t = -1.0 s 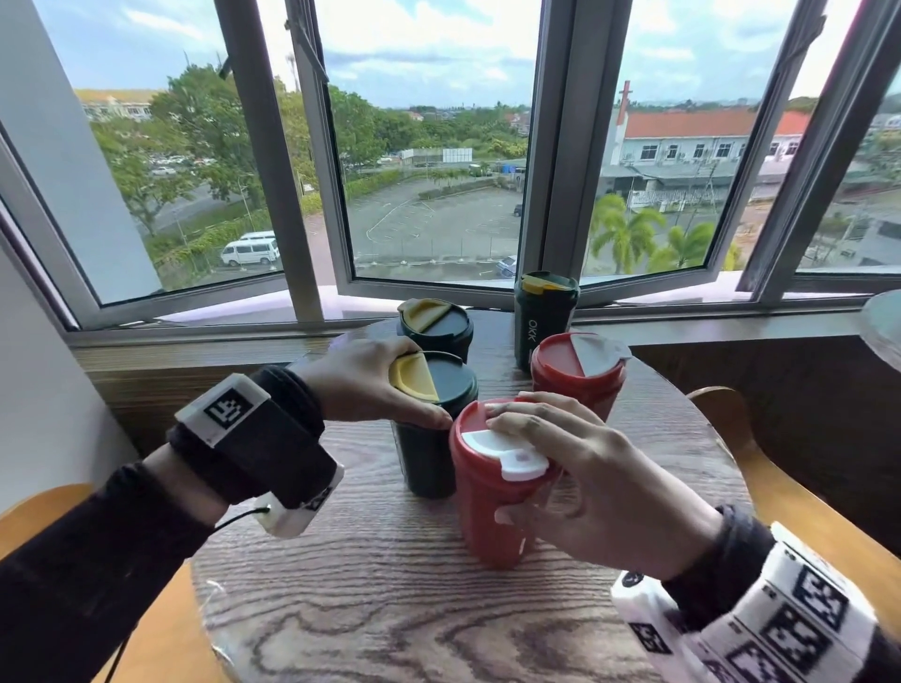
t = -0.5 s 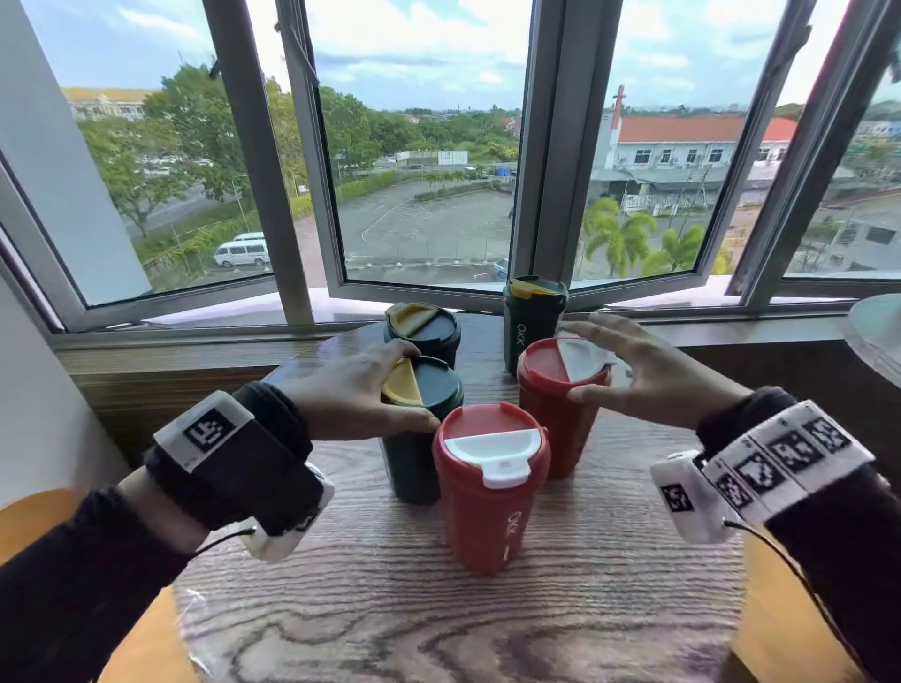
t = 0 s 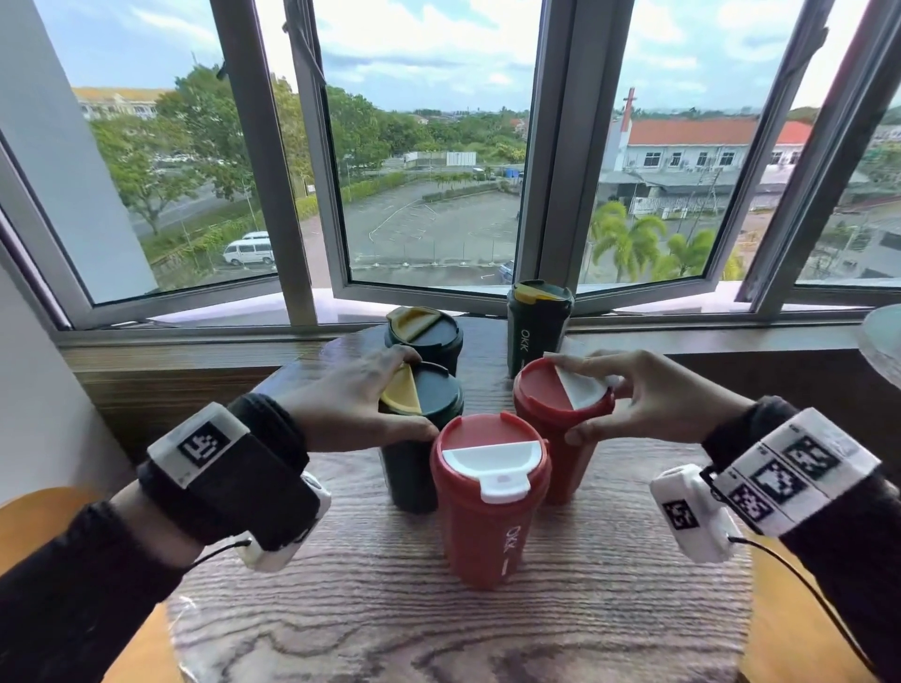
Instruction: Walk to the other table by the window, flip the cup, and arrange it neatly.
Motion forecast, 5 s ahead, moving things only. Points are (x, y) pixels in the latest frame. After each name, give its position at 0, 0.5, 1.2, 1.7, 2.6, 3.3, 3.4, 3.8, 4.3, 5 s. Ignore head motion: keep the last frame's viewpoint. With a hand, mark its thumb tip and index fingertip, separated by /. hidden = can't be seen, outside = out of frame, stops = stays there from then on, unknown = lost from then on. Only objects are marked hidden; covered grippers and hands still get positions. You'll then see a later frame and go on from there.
dark green cup with yellow lid flap: (538, 331) (538, 331) (542, 328) (550, 328) (539, 342) (507, 360) stops
left hand: (437, 433)/(434, 352) (436, 434)/(430, 350) (441, 430)/(433, 350) (441, 428)/(435, 347) (440, 430)/(432, 349) (439, 429)/(429, 351) (440, 429)/(430, 351) (440, 432)/(430, 351) (445, 441)/(422, 350) (455, 438)/(413, 346)
right hand: (571, 441)/(542, 355) (571, 339)/(548, 300) (504, 304)/(517, 292) (539, 292)/(538, 282) (539, 311)/(540, 300) (506, 330)/(511, 321) (506, 331)/(511, 321) (552, 301)/(542, 305) (571, 447)/(541, 352) (553, 438)/(554, 344)

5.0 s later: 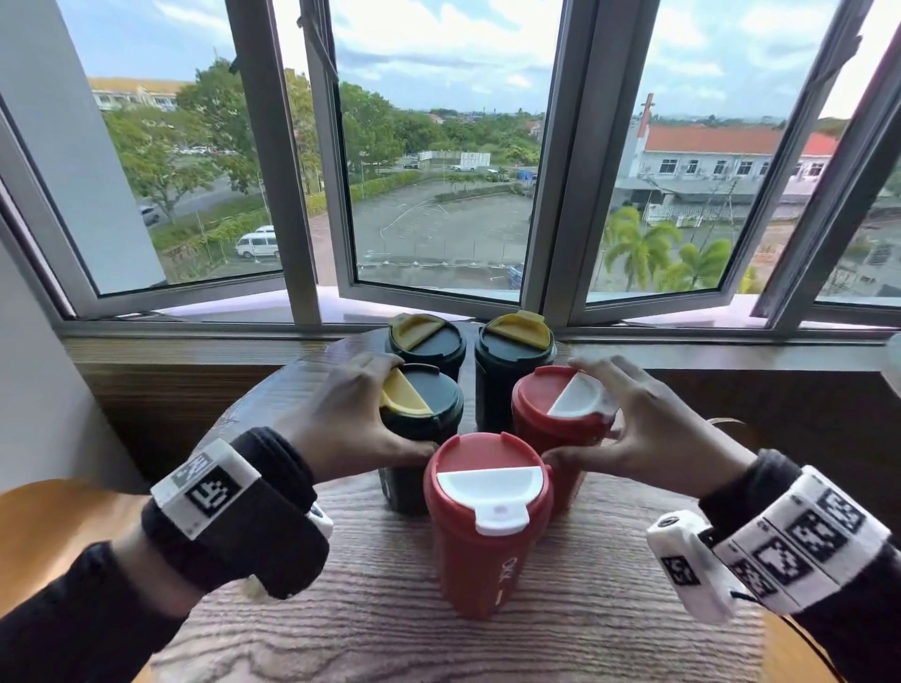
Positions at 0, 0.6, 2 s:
left hand: (452, 457)/(413, 356) (447, 470)/(410, 359) (441, 472)/(412, 352)
right hand: (556, 464)/(561, 360) (505, 564)/(480, 447) (562, 463)/(542, 385)

